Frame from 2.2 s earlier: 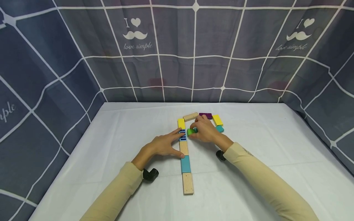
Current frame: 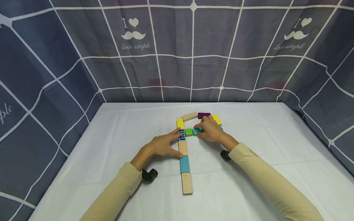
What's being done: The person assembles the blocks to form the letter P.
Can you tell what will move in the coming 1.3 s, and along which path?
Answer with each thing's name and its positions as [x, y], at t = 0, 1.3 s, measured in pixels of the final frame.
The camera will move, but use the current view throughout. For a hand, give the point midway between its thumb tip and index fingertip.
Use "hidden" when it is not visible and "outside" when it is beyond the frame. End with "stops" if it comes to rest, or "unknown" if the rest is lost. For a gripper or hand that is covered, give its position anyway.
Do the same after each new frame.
right hand: [194, 133] [212, 132]

